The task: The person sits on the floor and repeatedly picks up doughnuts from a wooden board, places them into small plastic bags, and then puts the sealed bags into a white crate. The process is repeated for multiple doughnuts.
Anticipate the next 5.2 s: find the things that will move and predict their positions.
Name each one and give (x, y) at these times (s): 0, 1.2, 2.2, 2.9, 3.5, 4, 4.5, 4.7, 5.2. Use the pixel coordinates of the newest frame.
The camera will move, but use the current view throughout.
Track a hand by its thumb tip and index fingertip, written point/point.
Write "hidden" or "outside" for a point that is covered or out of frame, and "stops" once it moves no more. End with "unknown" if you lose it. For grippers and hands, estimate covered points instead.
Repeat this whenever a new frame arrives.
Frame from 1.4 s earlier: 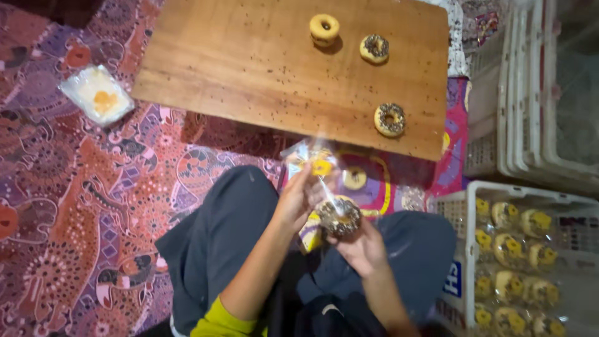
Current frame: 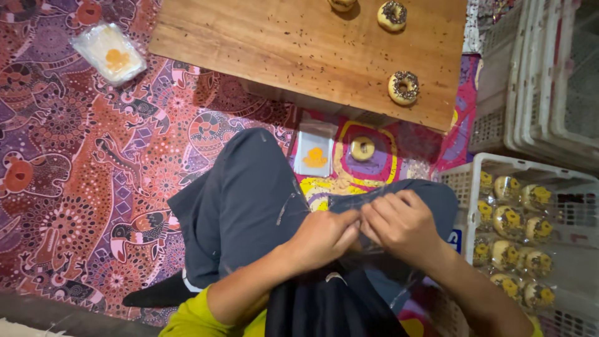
chocolate sprinkle doughnut: hidden (270, 192) (374, 145) stops
chocolate sprinkle doughnut: (403, 88) (403, 88) (403, 88) (414, 90) (340, 156) (352, 209) (318, 256) (332, 234) (275, 179)
clear bag with yellow logo: (363, 239) (270, 192) (374, 147) stops
clear bag with yellow logo: (314, 152) (314, 152) (325, 155) (337, 110) (334, 144) (356, 201) (335, 254) (345, 233) (279, 180)
left hand: (352, 223)/(356, 220) (262, 202)/(259, 197) (310, 161)/(303, 128) (311, 108)/(334, 107) (344, 150)/(344, 143) (341, 184)/(351, 182) (317, 229)/(319, 226) (314, 215)/(323, 219) (260, 197)/(257, 198)
right hand: (375, 216)/(377, 207) (290, 193)/(291, 195) (311, 146)/(312, 148) (392, 110)/(450, 78) (364, 179)/(399, 141) (368, 186)/(369, 174) (354, 238)/(347, 204) (315, 255)/(309, 244) (295, 184)/(291, 185)

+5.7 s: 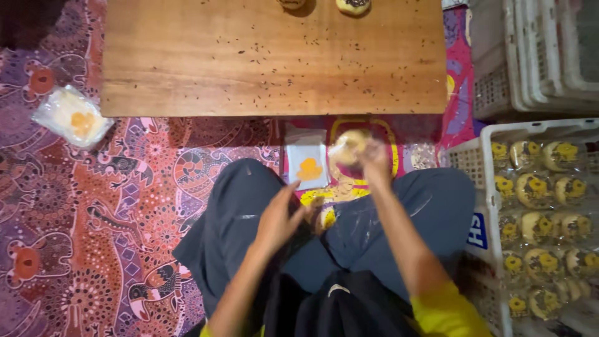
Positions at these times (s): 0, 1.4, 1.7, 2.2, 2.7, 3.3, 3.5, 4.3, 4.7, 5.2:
chocolate sprinkle doughnut: (351, 148) (364, 137) (364, 137) (364, 137) (364, 137) (364, 137) (364, 137) (364, 137) hidden hidden
chocolate sprinkle doughnut: (353, 5) (350, 6) (322, 165) (311, 179) (327, 265) (327, 300) (315, 275) (291, 225) (362, 141) (359, 143)
clear bag with yellow logo: (350, 150) (363, 139) (363, 139) (363, 139) (363, 139) (363, 139) (363, 139) (363, 139) hidden hidden
clear bag with yellow logo: (307, 163) (260, 153) (288, 154) (306, 184) (324, 257) (327, 301) (314, 273) (291, 225) (360, 143) (359, 146)
left hand: (303, 211)/(293, 186) (250, 152)/(265, 145) (274, 152)/(287, 142) (319, 174)/(316, 160) (317, 224)/(330, 219) (331, 294)/(339, 290) (290, 229)/(311, 216) (278, 241)/(273, 227) (307, 170)/(296, 152) (297, 166)/(284, 142)
right hand: (352, 155)/(363, 145) (337, 32)/outside (320, 183)/(347, 128) (339, 204)/(364, 169) (341, 234)/(333, 221) (350, 275)/(335, 250) (321, 250)/(322, 245) (313, 211)/(314, 197) (354, 138)/(365, 131) (296, 162)/(296, 159)

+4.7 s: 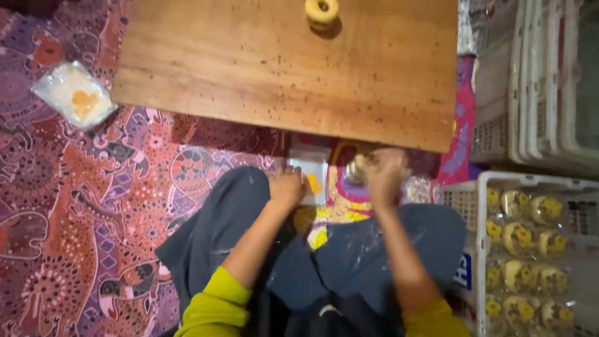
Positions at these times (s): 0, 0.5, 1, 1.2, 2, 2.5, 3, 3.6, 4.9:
golden doughnut with sprinkles: (322, 8) (322, 8) (322, 8) (323, 25) (343, 176) (328, 232) (335, 281) hidden (370, 163)
chocolate sprinkle doughnut: (322, 22) (322, 22) (322, 22) (323, 39) (346, 101) stops
clear bag with yellow logo: (310, 178) (308, 186) (243, 175) (237, 191) (290, 177) (316, 203) (335, 267) outside (369, 165)
left hand: (307, 185)/(298, 164) (296, 178)/(287, 153) (227, 176)/(240, 170) (230, 174)/(243, 179) (279, 172)/(284, 162) (325, 212)/(323, 196) (327, 241)/(326, 223) (326, 315)/(334, 314) (353, 162)/(347, 151)
right hand: (359, 160)/(369, 155) (296, 175)/(296, 172) (306, 49)/(352, 7) (309, 47)/outside (357, 170)/(353, 145) (350, 236)/(345, 203) (352, 239)/(349, 233) (368, 285)/(367, 241) (374, 165)/(383, 161)

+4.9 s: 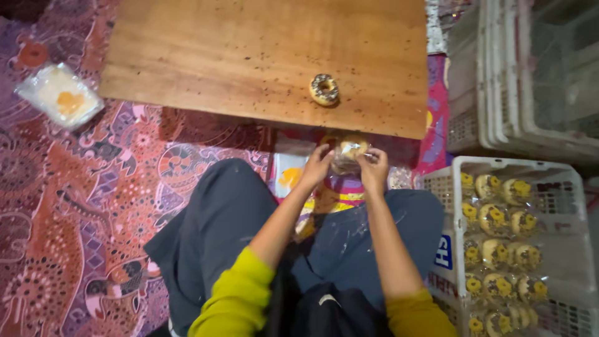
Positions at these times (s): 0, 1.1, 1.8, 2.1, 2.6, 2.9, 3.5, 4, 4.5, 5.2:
golden doughnut with sprinkles: (352, 150) (533, 309) hidden hidden hidden hidden hidden hidden hidden hidden
chocolate sprinkle doughnut: (324, 90) (324, 90) (324, 90) (324, 90) (323, 89) (298, 120) (302, 115) (310, 184) (324, 181) (317, 171)
clear bag with yellow logo: (351, 152) (531, 309) hidden hidden hidden hidden hidden hidden hidden hidden
clear bag with yellow logo: (291, 172) (291, 172) (299, 176) (290, 167) (264, 155) (266, 161) (263, 164) (277, 170) (303, 169) (303, 173)
left hand: (335, 149)/(330, 140) (266, 198)/(271, 190) (287, 182)/(280, 153) (288, 164)/(267, 139) (250, 147)/(264, 141) (253, 150)/(267, 143) (248, 155)/(260, 148) (286, 169)/(284, 156) (309, 166)/(315, 164) (305, 170)/(312, 165)
right hand: (356, 153)/(365, 150) (526, 316)/(532, 293) (285, 160)/(289, 159) (288, 168)/(287, 160) (315, 105)/(355, 67) (307, 133)/(347, 87) (290, 137)/(331, 93) (311, 197)/(346, 151) (323, 200)/(362, 162) (331, 198)/(360, 176)

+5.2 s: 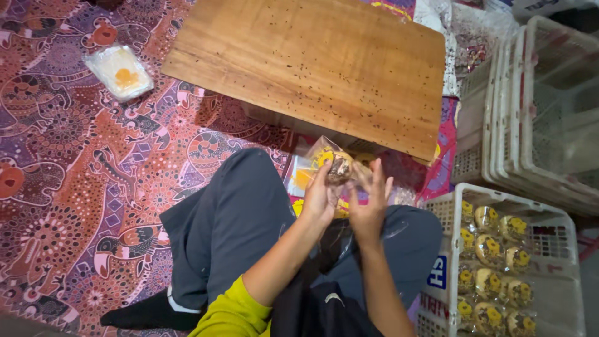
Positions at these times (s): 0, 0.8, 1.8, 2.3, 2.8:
chocolate sprinkle doughnut: (337, 168) (323, 173) (318, 277) (310, 236) (260, 208)
clear bag with yellow logo: (328, 162) (322, 169) (323, 272) (311, 223) (260, 202)
left hand: (327, 163)/(334, 161) (317, 169)/(323, 167) (337, 257)/(346, 265) (297, 196)/(304, 193) (254, 215)/(251, 212)
right hand: (351, 186)/(380, 168) (353, 193)/(351, 189) (375, 250)/(381, 206) (326, 202)/(319, 200) (279, 205)/(283, 203)

